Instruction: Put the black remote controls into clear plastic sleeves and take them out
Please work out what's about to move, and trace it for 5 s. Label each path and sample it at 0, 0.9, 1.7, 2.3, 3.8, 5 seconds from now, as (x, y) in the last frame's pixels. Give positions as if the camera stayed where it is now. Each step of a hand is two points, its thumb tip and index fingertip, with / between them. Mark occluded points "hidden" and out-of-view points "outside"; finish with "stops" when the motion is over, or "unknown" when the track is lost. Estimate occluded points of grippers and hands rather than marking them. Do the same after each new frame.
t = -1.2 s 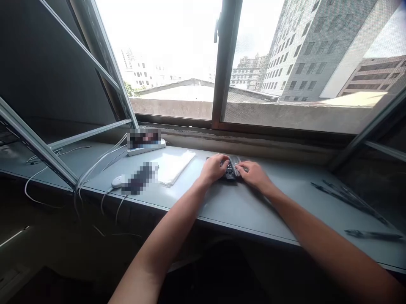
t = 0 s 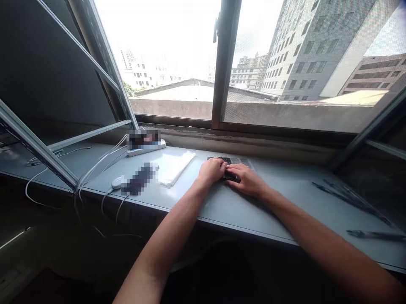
clear plastic sleeve: hidden (198, 151) (220, 153) (217, 155) stops
left hand: (225, 162)/(224, 166) (207, 153)/(203, 144) (210, 145)/(212, 139) (223, 151)/(228, 152) (222, 150)/(220, 151) (226, 152)/(223, 152)
right hand: (226, 183)/(222, 172) (226, 181)/(223, 172) (230, 171)/(231, 171) (239, 163)/(232, 160) (235, 167)/(230, 157) (230, 172)/(224, 162)

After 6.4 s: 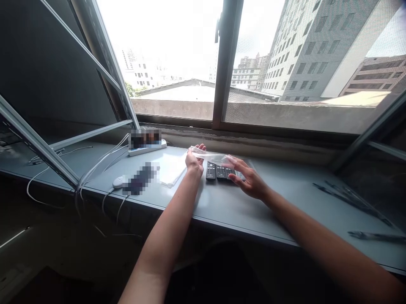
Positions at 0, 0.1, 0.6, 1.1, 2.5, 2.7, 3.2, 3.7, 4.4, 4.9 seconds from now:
black remote control: (230, 171) (230, 171) (230, 171) (230, 171) (230, 171) (230, 171) (230, 171) (230, 171) (230, 171) (234, 159)
left hand: (191, 147)/(197, 145) (192, 147)/(198, 145) (195, 146)/(198, 147) (209, 147)/(210, 147) (195, 148)/(201, 145) (200, 144)/(205, 145) (195, 149)/(196, 146) (214, 150)/(213, 148) (196, 151)/(194, 150) (195, 151)/(193, 150)
right hand: (229, 177)/(223, 163) (229, 178)/(222, 163) (227, 181)/(220, 164) (226, 181)/(223, 159) (226, 184)/(221, 163) (226, 182)/(220, 163) (229, 177)/(224, 160) (228, 178)/(223, 164) (227, 182)/(223, 170) (241, 160)/(236, 156)

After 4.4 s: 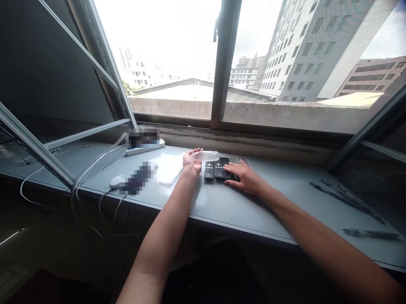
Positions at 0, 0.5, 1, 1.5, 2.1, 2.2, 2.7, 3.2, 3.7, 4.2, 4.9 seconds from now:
black remote control: (227, 168) (232, 159) (232, 152) (235, 158) (242, 157) (243, 158) (245, 159) (244, 160) (243, 161) (243, 159) (239, 164)
right hand: (226, 182)/(221, 169) (239, 159)/(234, 155) (241, 157)/(243, 153) (240, 161)/(238, 157) (245, 155)/(236, 155) (245, 154)/(237, 156) (248, 154)/(239, 156) (245, 155)/(237, 156) (244, 155)/(236, 157) (245, 156)/(237, 154) (241, 159)/(233, 157)

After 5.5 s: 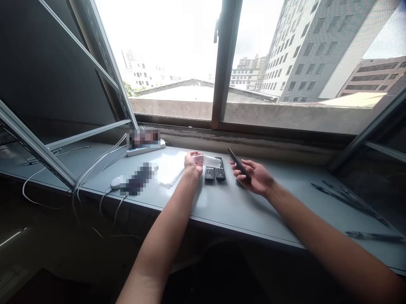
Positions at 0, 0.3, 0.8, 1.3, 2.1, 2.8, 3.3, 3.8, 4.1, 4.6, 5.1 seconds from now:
clear plastic sleeve: (206, 160) (206, 161) (206, 160) (206, 161) (201, 158) (197, 156) (199, 157) (208, 150) (199, 146) (208, 144) (202, 153)
black remote control: (239, 165) (235, 161) (246, 158) (241, 172) (239, 157) (231, 159) (225, 168) (225, 166) (220, 166) (217, 158) (212, 164)
right hand: (241, 162)/(233, 159) (237, 168)/(234, 157) (236, 167)/(237, 160) (235, 175)/(233, 165) (231, 167)/(229, 162) (235, 164)/(234, 170) (230, 171)/(229, 176) (230, 168)/(226, 170) (227, 174)/(227, 179) (226, 173)/(226, 175) (222, 179)/(223, 182)

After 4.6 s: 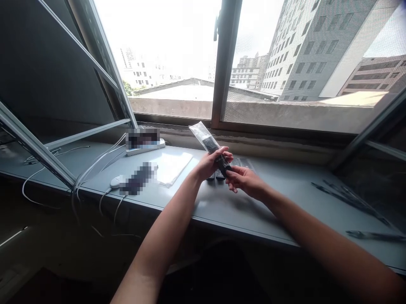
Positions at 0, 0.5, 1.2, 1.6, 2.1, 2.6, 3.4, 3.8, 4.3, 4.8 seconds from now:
clear plastic sleeve: (208, 144) (202, 152) (212, 153) (218, 155) (214, 165) (221, 160) (208, 156) (221, 163) (220, 158) (223, 160)
black remote control: (217, 157) (213, 163) (215, 159) (219, 158) (215, 165) (221, 160) (207, 155) (221, 163) (221, 159) (223, 161)
left hand: (225, 148)/(228, 149) (204, 140)/(207, 139) (220, 146)/(222, 145) (227, 150)/(228, 148) (209, 145)/(207, 143) (224, 147)/(224, 147) (195, 144)/(196, 138) (222, 146)/(225, 142) (220, 145)/(222, 140) (223, 150)/(228, 150)
right hand: (227, 172)/(226, 174) (222, 178)/(224, 182) (222, 177)/(221, 175) (225, 172)/(227, 177) (220, 180)/(224, 183) (223, 173)/(225, 180) (228, 171)/(226, 168) (228, 166)/(220, 178) (221, 180)/(216, 189) (222, 183)/(212, 188)

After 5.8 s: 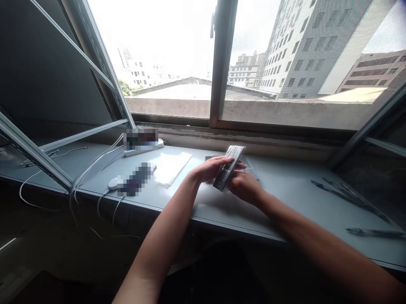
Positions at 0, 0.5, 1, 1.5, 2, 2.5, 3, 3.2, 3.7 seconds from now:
clear plastic sleeve: (228, 167) (232, 166) (222, 156) (222, 156) (224, 156) (228, 161) (227, 167) stops
black remote control: (228, 168) (232, 167) (222, 158) (222, 158) (224, 158) (228, 163) (227, 168) stops
left hand: (233, 159)/(240, 163) (233, 163)/(241, 168) (223, 149)/(230, 152) (224, 151)/(228, 150) (228, 157)/(224, 148) (229, 164)/(232, 157) (211, 153)/(215, 154) (205, 154)/(206, 155) (204, 157)/(198, 161)
right hand: (226, 182)/(222, 184) (226, 179)/(225, 179) (234, 164)/(230, 164) (226, 166)/(229, 151) (230, 165)/(226, 160) (233, 167)/(230, 164) (232, 168)/(229, 164) (231, 171)/(229, 169) (231, 170)/(229, 168)

